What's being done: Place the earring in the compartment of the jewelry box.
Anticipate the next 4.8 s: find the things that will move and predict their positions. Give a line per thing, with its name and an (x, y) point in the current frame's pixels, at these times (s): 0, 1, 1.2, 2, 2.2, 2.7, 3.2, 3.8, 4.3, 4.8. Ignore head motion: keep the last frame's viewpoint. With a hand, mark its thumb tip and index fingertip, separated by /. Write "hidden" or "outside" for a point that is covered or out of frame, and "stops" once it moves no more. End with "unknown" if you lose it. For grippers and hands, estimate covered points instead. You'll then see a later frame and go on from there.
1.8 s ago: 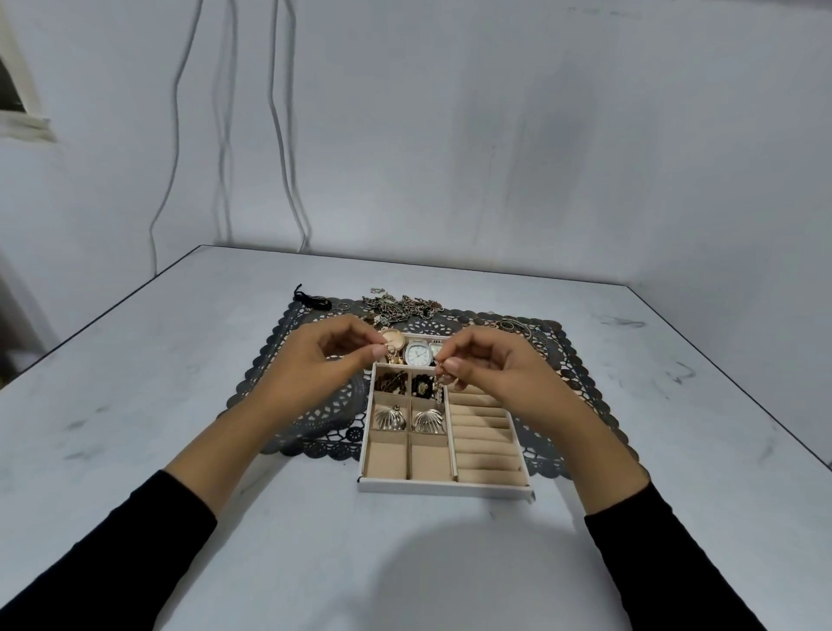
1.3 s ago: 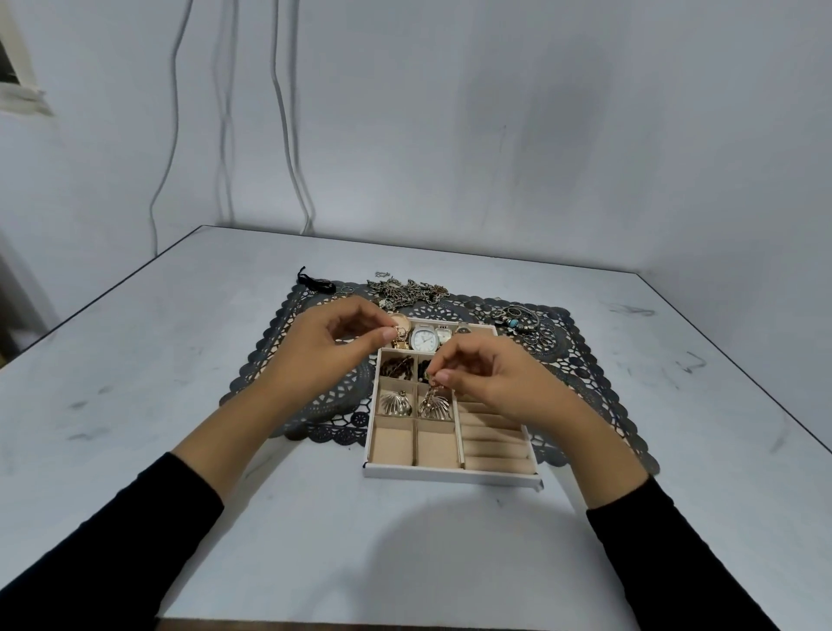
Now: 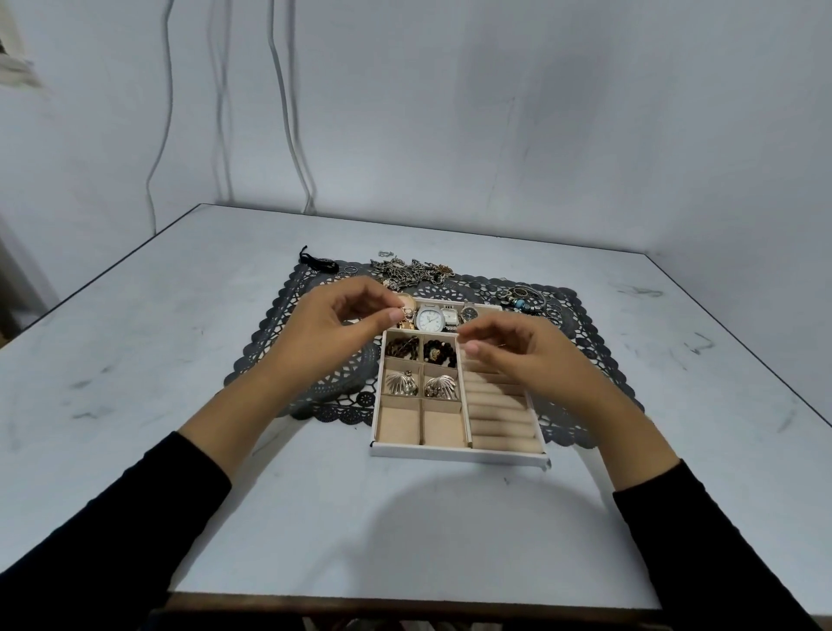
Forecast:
small silver heart earring: (407, 317) (416, 363) (412, 364) (405, 386) (405, 386) (405, 386) (405, 386) (405, 386) (405, 386) hidden
gold chain-link earring: (443, 272) (443, 272) (443, 272) (443, 272) (443, 272) (443, 272) (443, 272) (443, 272) (454, 270) (459, 259)
left hand: (401, 314)/(402, 307) (412, 358)/(418, 353) (409, 358)/(417, 351) (401, 340)/(412, 332) (375, 309)/(387, 298) (366, 282)/(366, 264) (363, 269)/(369, 258) (372, 263)/(384, 258) (379, 247)/(384, 245) (387, 252)/(391, 251)
right hand: (469, 347)/(458, 335) (529, 366)/(528, 346) (529, 366)/(528, 346) (529, 366)/(528, 345) (534, 359)/(529, 342) (516, 290)/(511, 281) (459, 275)/(448, 263) (456, 273)/(442, 266) (467, 269)/(459, 268) (467, 244)/(465, 240)

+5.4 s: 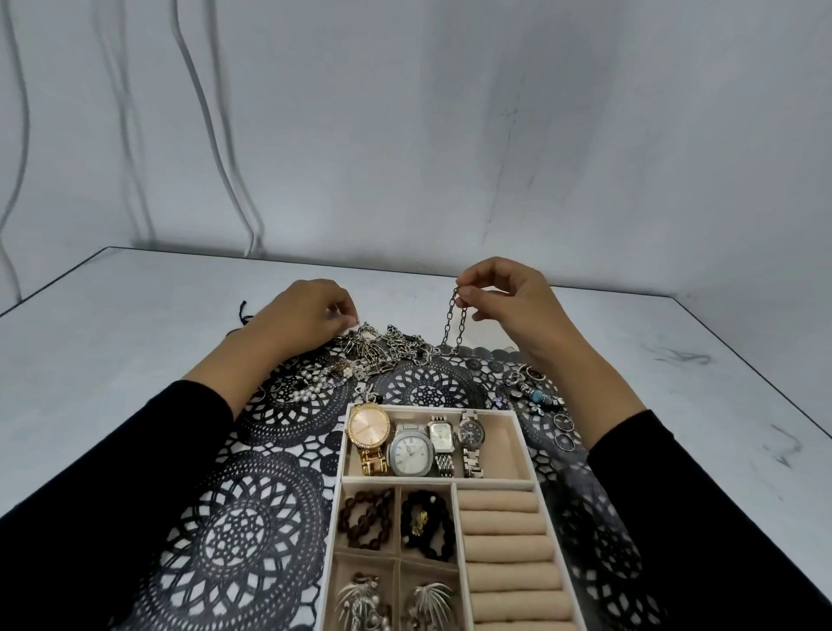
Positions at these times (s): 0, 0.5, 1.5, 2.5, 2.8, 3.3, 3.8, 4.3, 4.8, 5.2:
gold chain-link earring: (455, 319) (452, 323) (453, 305) (485, 415) (471, 486) (426, 519) (432, 536) (426, 524) stops
small silver link earring: (355, 321) (351, 323) (347, 299) (333, 375) (339, 423) (333, 435) (341, 439) (351, 453) (347, 452) (358, 468)
left hand: (352, 321)/(353, 321) (342, 321)/(345, 316) (341, 295)/(339, 292) (314, 377)/(310, 363) (324, 427)/(320, 413) (320, 445)/(316, 424) (326, 449)/(322, 435) (336, 462)/(331, 442) (332, 460)/(331, 444) (345, 477)/(344, 455)
right hand: (461, 293)/(460, 285) (460, 296)/(460, 290) (462, 269)/(463, 259) (500, 357)/(506, 343) (482, 435)/(484, 420) (433, 483)/(427, 474) (444, 523)/(433, 513) (438, 512)/(426, 517) (503, 477)/(486, 455) (566, 493)/(558, 443)

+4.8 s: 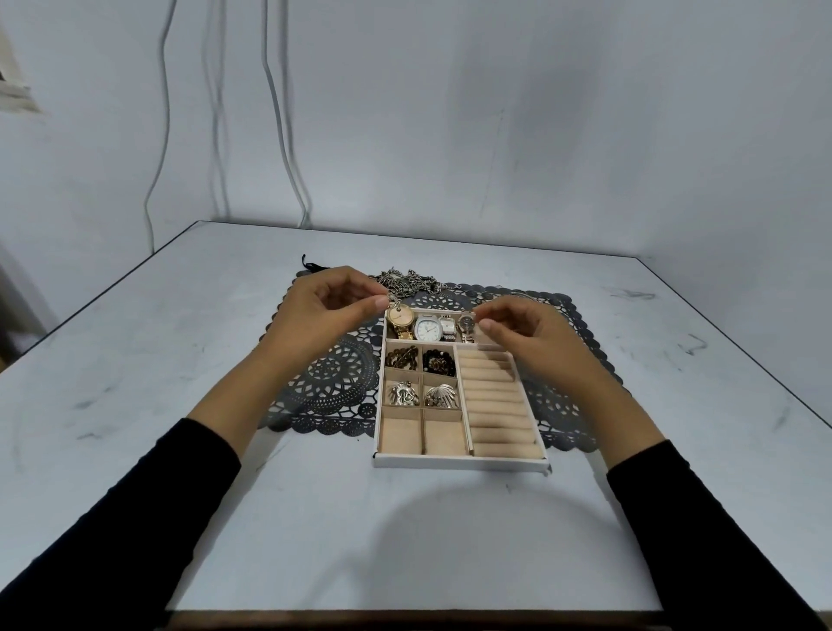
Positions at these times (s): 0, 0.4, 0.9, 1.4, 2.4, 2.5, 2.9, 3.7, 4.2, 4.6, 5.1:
small silver link earring: (394, 304) (400, 313) (406, 345) (404, 355) stops
left hand: (387, 302)/(387, 294) (394, 311)/(393, 300) (400, 339)/(406, 333) (403, 347)/(410, 340) (375, 292)/(377, 277) (377, 291)/(380, 273) (385, 290)/(395, 271) (370, 292)/(383, 282) (375, 301)/(385, 283) (376, 303)/(384, 288) (376, 272)/(381, 273)
right hand: (483, 324)/(474, 314) (525, 348)/(523, 325) (523, 359)/(520, 340) (523, 359)/(519, 341) (508, 295)/(502, 286) (497, 289)/(491, 279) (452, 286)/(448, 275) (407, 304)/(396, 296) (412, 305)/(402, 295) (417, 305)/(410, 300) (420, 283)/(417, 281)

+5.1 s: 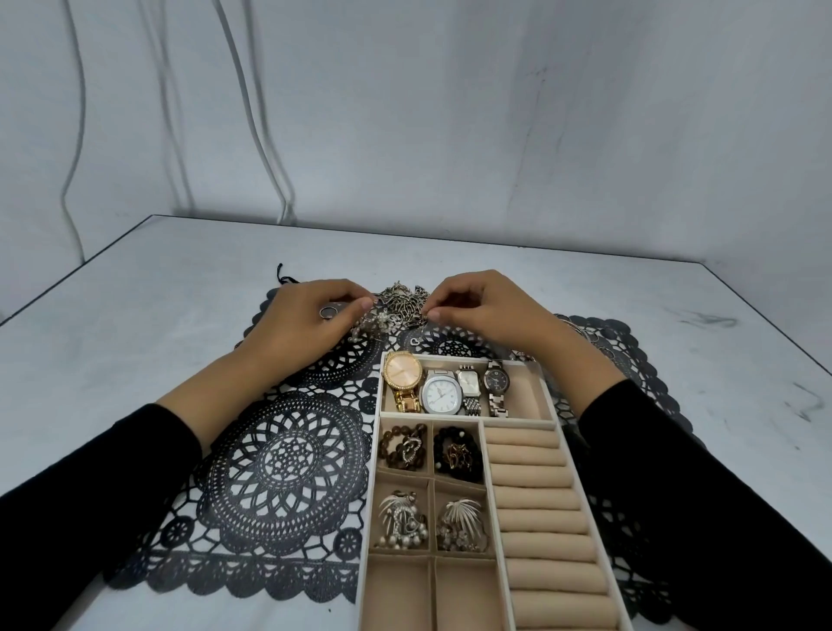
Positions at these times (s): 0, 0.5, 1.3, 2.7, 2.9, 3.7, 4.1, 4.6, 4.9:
pearl drop earring with black clover: (370, 319) (368, 298) (370, 328) (351, 268) (349, 270) (350, 384) (356, 419) (352, 411) (354, 407)
silver bow earring with black stone: (420, 330) (436, 319) (435, 324) (450, 280) (459, 282) (518, 432) (502, 576) outside outside
left hand: (369, 301)/(377, 301) (360, 276)/(373, 276) (378, 302)/(382, 308) (357, 234)/(362, 223) (353, 231)/(358, 217) (342, 330)/(349, 308) (342, 364)/(349, 338) (335, 361)/(342, 335) (337, 358)/(344, 335)
right hand: (431, 314)/(426, 311) (437, 307)/(432, 305) (436, 315)/(432, 312) (455, 266)/(449, 261) (467, 263)/(460, 256) (520, 384)/(506, 366) (509, 529)/(485, 494) (494, 591)/(475, 566) (490, 595)/(473, 565)

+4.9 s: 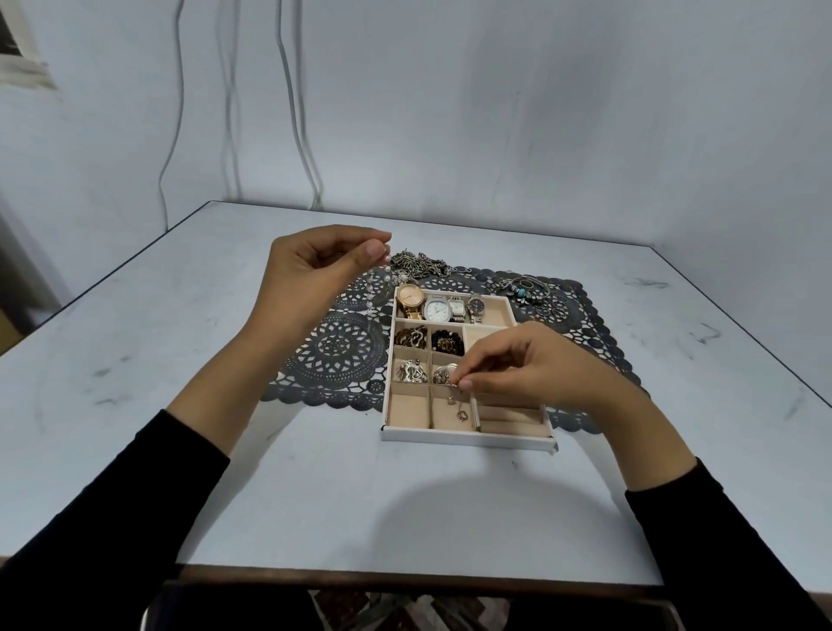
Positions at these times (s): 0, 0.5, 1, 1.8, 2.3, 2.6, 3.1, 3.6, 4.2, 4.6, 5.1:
pearl drop earring with black clover: (387, 273) (392, 279) (394, 280) (404, 294) (411, 329) (412, 338) (416, 343) (406, 383) (406, 411) (401, 415) (401, 415)
silver bow earring with black stone: (458, 401) (450, 412) (454, 418) stops
left hand: (379, 244)/(383, 231) (386, 251)/(391, 239) (387, 253)/(391, 239) (404, 263)/(408, 245) (420, 298)/(426, 277) (415, 306)/(425, 288) (420, 312)/(431, 294) (411, 357)/(423, 341) (412, 406)/(431, 383) (409, 409)/(425, 384) (386, 328)/(397, 310)
right hand: (462, 387)/(454, 377) (450, 407)/(441, 403) (458, 402)/(444, 391) (557, 349)/(552, 325) (552, 354)/(546, 336) (552, 355)/(546, 335) (552, 354)/(546, 336) (553, 354)/(547, 336) (553, 354)/(547, 336) (553, 355)/(546, 335) (551, 340)/(546, 323)

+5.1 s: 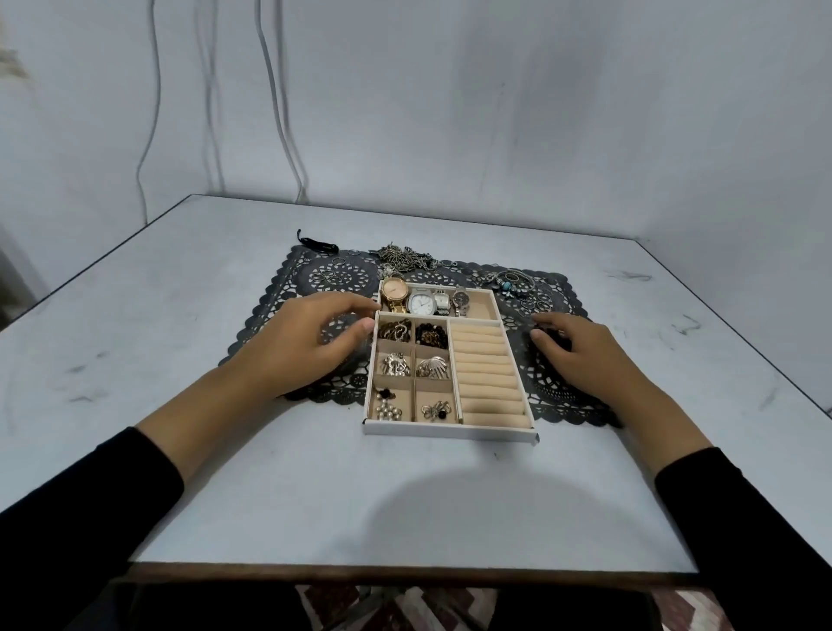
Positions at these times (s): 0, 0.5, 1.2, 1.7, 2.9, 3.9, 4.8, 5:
thin silver hoop earring: hidden hidden hidden hidden (401, 276) (409, 267) (434, 243) (437, 248)
thin silver hoop earring: hidden hidden hidden hidden (393, 274) (381, 252) (372, 249) (372, 254)
left hand: (369, 321)/(379, 303) (352, 289)/(351, 264) (388, 276)/(398, 262) (383, 274)/(389, 266) (390, 271)/(393, 268) (377, 242)/(380, 242) (366, 238)/(367, 237) (364, 244)/(368, 242)
right hand: (534, 332)/(530, 316) (512, 282)/(510, 271) (441, 266)/(431, 254) (419, 263)/(410, 250) (402, 274)/(399, 268) (416, 263)/(417, 258) (441, 242)/(441, 234) (446, 250)/(447, 240)

